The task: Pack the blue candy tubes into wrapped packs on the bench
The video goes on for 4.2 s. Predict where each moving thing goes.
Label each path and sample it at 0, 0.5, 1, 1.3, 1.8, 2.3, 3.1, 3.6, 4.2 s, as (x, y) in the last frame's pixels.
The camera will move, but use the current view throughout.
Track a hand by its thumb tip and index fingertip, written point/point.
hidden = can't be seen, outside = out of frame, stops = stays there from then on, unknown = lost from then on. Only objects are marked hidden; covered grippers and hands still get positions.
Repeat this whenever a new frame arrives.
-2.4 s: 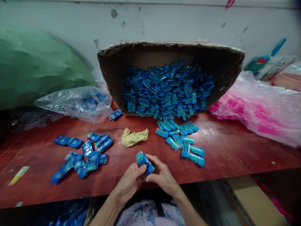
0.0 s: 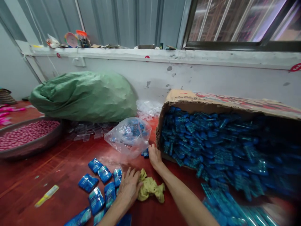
stack of blue wrappers: (146, 153) (149, 154) (167, 193) (176, 215) (179, 220) outside outside stops
left hand: (140, 182)/(141, 172) (141, 170)/(137, 157) unknown
right hand: (151, 149)/(149, 150) (155, 157)/(153, 159) (170, 183)/(168, 184) (179, 205)/(173, 202) (183, 209)/(177, 210) (188, 213)/(182, 215) (189, 214)/(184, 218) (186, 211)/(182, 216) (190, 212)/(184, 215)

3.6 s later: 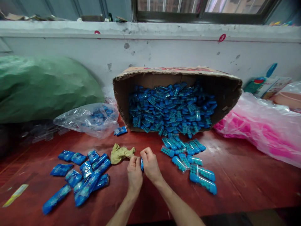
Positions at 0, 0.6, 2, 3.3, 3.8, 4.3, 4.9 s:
stack of blue wrappers: (142, 164) (141, 164) (146, 161) (142, 160) (147, 158) (148, 153) (146, 154)
right hand: (141, 156)/(139, 160) (144, 156)/(142, 159) (149, 157)/(147, 159) (147, 157)/(143, 158) (148, 159)/(145, 160) (151, 151)/(149, 151) (151, 167)/(148, 152)

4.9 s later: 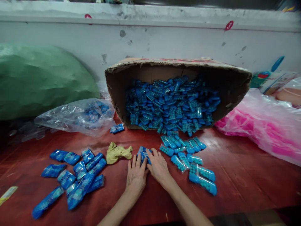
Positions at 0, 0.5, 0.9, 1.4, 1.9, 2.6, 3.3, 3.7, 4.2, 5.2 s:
yellow cloth: (118, 153) (117, 152) (126, 139) (149, 166) (149, 150) (143, 140) (124, 148) (124, 151) stops
stack of blue wrappers: (143, 156) (143, 166) (146, 162) (146, 162) (146, 162) (146, 162) (143, 161) (143, 162) (144, 159) (144, 159)
blue printed wrapper: hidden hidden hidden hidden hidden hidden hidden hidden (143, 176) (138, 185)
blue candy tube: (166, 150) (166, 150) (166, 150) (166, 150) (166, 150) (166, 150) (166, 150) (166, 150) (166, 150) (160, 165)
left hand: (145, 169)/(146, 159) (130, 147)/(127, 145) (125, 135)/(127, 141) (148, 160)/(149, 160) (151, 145)/(149, 149) (137, 133)/(139, 139) (134, 156)/(132, 146) (143, 170)/(143, 170) (144, 172)/(144, 176) (138, 177)/(138, 187)
right hand: (150, 166)/(146, 151) (146, 161)/(146, 148) (149, 152)/(148, 141) (157, 167)/(153, 158) (158, 162)/(154, 157) (142, 144)/(143, 133) (148, 166)/(146, 166) (148, 171)/(147, 162) (146, 172)/(147, 179) (156, 168)/(156, 161)

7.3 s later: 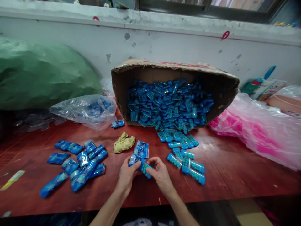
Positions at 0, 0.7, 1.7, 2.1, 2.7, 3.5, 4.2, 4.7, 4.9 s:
blue printed wrapper: (135, 161) (139, 161) (142, 166) (92, 147) (73, 155) stops
blue candy tube: (145, 169) (142, 166) (144, 168) (93, 148) (73, 155) stops
left hand: (141, 161)/(138, 158) (141, 160)/(143, 161) (144, 166)/(148, 165) (87, 156)/(94, 151) (139, 158)/(135, 155) (138, 163)/(136, 166) stops
right hand: (147, 167)/(149, 163) (145, 172)/(146, 159) (144, 177)/(143, 158) (146, 159)/(144, 152) (145, 158)/(142, 154) (145, 151)/(142, 151) (144, 154)/(143, 149) (145, 156)/(144, 155) (148, 156)/(148, 150)

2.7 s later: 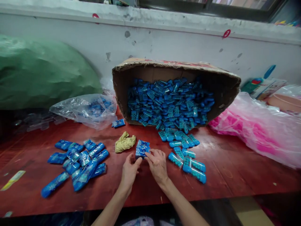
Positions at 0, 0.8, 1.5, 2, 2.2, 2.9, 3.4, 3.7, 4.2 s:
blue printed wrapper: hidden (136, 166) (136, 165) (137, 167) (137, 166) (146, 162) (143, 164) stops
blue candy tube: (175, 159) (175, 159) (175, 159) (175, 159) (175, 159) (175, 159) (173, 157) (167, 153) (156, 159)
left hand: (140, 158)/(136, 155) (139, 162)/(138, 165) (138, 160)/(138, 164) (140, 163)/(138, 167) (138, 162)/(137, 165) (147, 157)/(145, 162) (142, 159)/(142, 165) (140, 161)/(140, 166) (139, 160)/(139, 166)
right hand: (146, 157)/(143, 153) (146, 150)/(143, 151) (145, 153)/(144, 148) (146, 156)/(145, 155) (149, 155)/(149, 149) (150, 158)/(151, 166) (166, 158)/(166, 153) (162, 153)/(162, 148) (163, 161)/(162, 150)

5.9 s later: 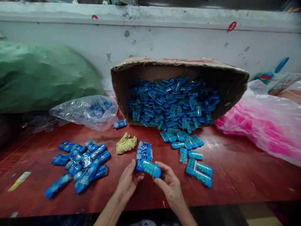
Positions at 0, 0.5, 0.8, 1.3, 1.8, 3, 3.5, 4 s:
blue printed wrapper: (140, 165) (141, 164) (139, 164) (139, 164) (139, 166) (138, 164) (145, 168) (147, 169)
blue candy tube: (150, 168) (152, 168) (152, 167) (152, 168) (151, 171) (146, 174) (148, 172) (150, 172)
left hand: (138, 160)/(139, 164) (139, 159)/(139, 162) (138, 158)/(138, 161) (136, 159)/(138, 163) (137, 160)/(139, 165) (143, 167)/(146, 164) (150, 173)/(155, 170) (150, 170)/(156, 169)
right hand: (156, 179)/(158, 165) (158, 178)/(159, 165) (157, 178)/(158, 166) (157, 177)/(158, 165) (158, 182)/(154, 172) (150, 180)/(151, 162) (151, 184)/(148, 162) (153, 173)/(149, 164)

